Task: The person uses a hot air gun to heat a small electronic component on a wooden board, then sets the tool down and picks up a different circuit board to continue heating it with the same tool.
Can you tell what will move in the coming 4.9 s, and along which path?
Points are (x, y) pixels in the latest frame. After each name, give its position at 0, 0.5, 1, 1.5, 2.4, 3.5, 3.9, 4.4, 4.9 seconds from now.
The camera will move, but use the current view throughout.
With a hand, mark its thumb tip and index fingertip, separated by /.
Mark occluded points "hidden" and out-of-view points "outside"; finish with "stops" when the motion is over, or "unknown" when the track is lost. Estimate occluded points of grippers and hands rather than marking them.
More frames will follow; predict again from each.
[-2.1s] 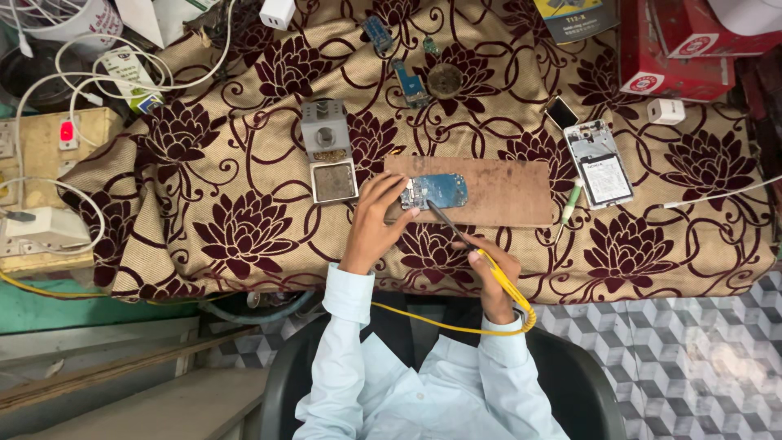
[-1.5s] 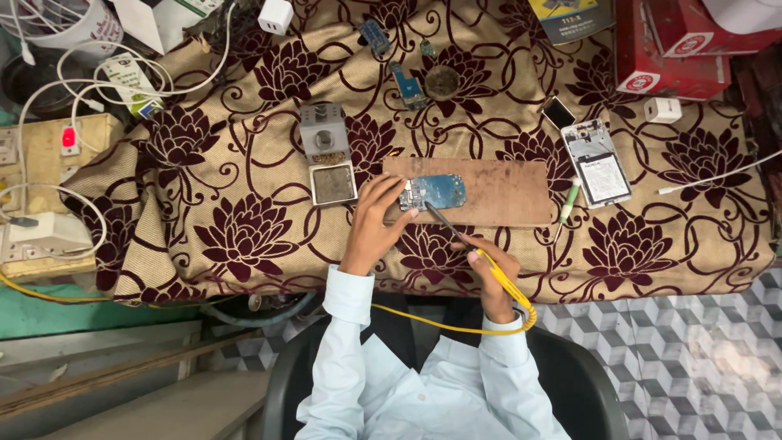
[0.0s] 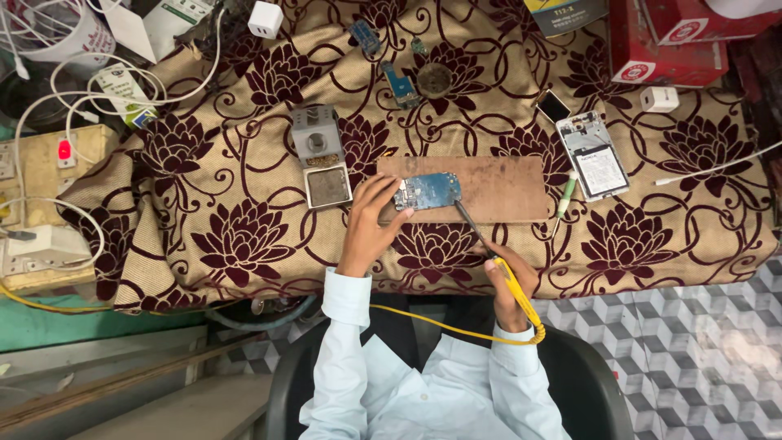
yellow soldering iron: (492, 253) (493, 253) (497, 252) (492, 250) (488, 246) (484, 233) stops
right hand: (489, 263)/(489, 242) (491, 263)/(489, 242) (493, 261)/(493, 239) (490, 257)/(489, 237) (484, 253)/(485, 233) (476, 235)/(478, 218) stops

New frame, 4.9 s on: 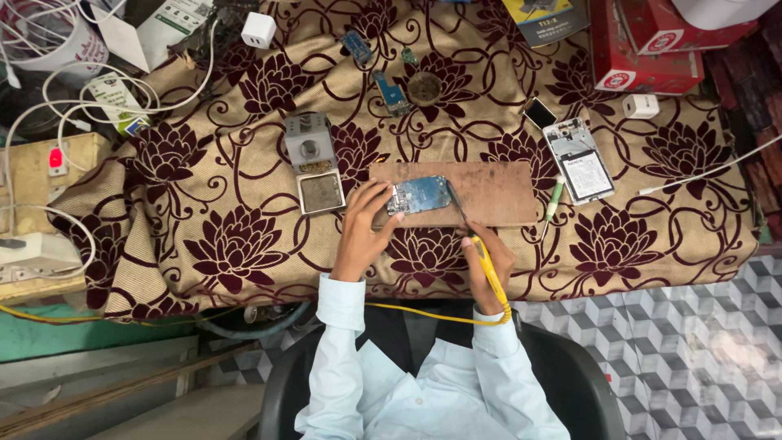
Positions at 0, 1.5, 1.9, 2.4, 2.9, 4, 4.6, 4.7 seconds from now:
yellow soldering iron: (473, 237) (468, 234) (477, 251) (478, 260) stops
right hand: (468, 240)/(470, 222) (460, 235)/(463, 219) (472, 257)/(472, 238) (473, 266)/(474, 246) stops

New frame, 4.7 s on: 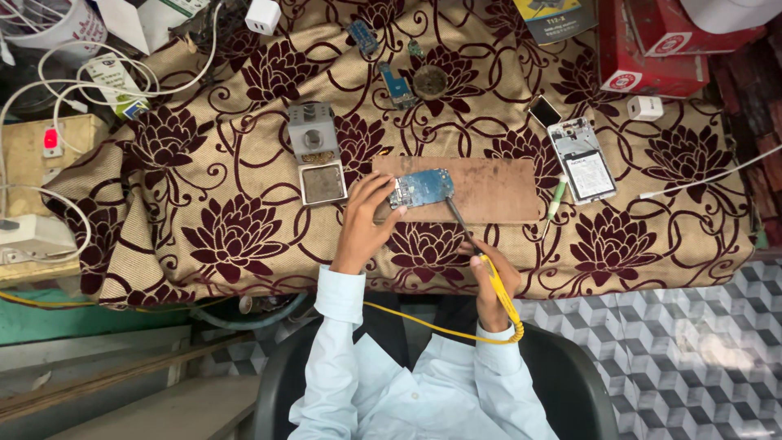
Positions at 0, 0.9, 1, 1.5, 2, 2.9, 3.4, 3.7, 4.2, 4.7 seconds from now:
yellow soldering iron: (479, 251) (479, 249) (479, 249) (478, 250) (477, 250) (477, 250) (473, 247) (472, 249) (470, 247) (450, 248)
right hand: (475, 260)/(475, 240) (475, 257)/(474, 236) (475, 256)/(473, 235) (474, 257)/(473, 237) (472, 256)/(472, 236) (472, 255)/(473, 235) (468, 253)/(469, 232) (467, 254)/(468, 235) (464, 254)/(466, 232) (446, 255)/(444, 235)

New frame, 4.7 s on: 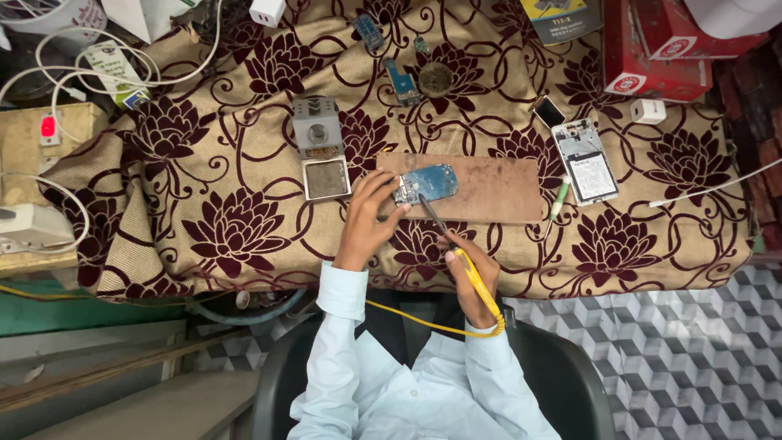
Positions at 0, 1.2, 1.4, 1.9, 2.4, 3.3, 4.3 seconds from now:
yellow soldering iron: (455, 247) (462, 244) (463, 241) (473, 244) (479, 244) (477, 253) (373, 175)
rounded blue phone board with screen: (425, 185) (426, 185) (426, 181) (428, 178) (432, 127) hidden (475, 101)
left hand: (406, 208)/(397, 180) (407, 207)/(396, 175) (409, 206)/(395, 167) (413, 204)/(402, 163) (435, 133)/(428, 90) (513, 82)/(526, 62) (239, 109)/(253, 120)
right hand: (451, 254)/(449, 234) (458, 250)/(455, 230) (459, 247)/(456, 227) (468, 249)/(465, 228) (477, 250)/(472, 227) (471, 255)/(466, 232) (363, 180)/(361, 163)

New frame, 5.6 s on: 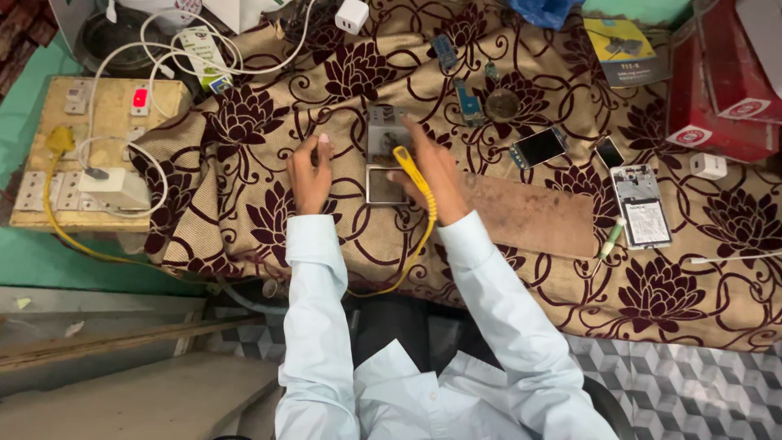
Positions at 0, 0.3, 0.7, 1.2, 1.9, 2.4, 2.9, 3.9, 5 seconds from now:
L-shaped blue circuit board: (469, 103) (469, 103) (469, 103) (469, 103) (469, 103) (467, 102) (461, 100) (535, 194) (508, 219)
left hand: (324, 138)/(331, 147) (328, 139)/(331, 155) (328, 140)/(329, 152) (326, 142)/(331, 157) (325, 140)/(330, 156) (326, 141)/(332, 153) (325, 141)/(330, 155) (288, 172)/(303, 176) (511, 238)/(511, 199)
right hand: (395, 175)/(404, 120) (455, 156)/(451, 130) (447, 198)/(435, 176) (396, 196)/(393, 170) (410, 178)/(406, 150) (463, 127)/(470, 116) (460, 128)/(467, 114) (533, 221)/(540, 192) (527, 214)/(519, 206)

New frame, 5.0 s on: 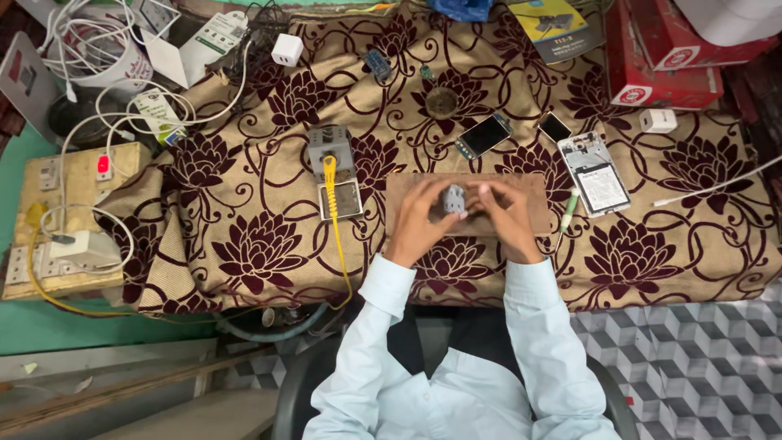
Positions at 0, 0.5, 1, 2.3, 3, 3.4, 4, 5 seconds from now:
yellow soldering iron: (330, 166) (330, 166) (330, 166) (323, 165) (340, 191) (453, 253) (483, 264) (482, 261)
L-shaped blue circuit board: (455, 199) (448, 201) (444, 202) (428, 200) (428, 200) (428, 200) (442, 210) (439, 210)
left hand: (461, 217)/(452, 180) (447, 218)/(441, 182) (440, 223)/(431, 189) (295, 199)/(289, 190) (293, 200)/(289, 192) (357, 217)/(345, 203) (430, 229)/(428, 189) (428, 227)/(427, 195)
right hand: (475, 192)/(467, 185) (471, 209)/(471, 187) (470, 204)/(470, 187) (312, 171)/(316, 152) (338, 199)/(338, 184) (454, 265)/(462, 254) (482, 277)/(491, 263) (482, 272)/(487, 257)

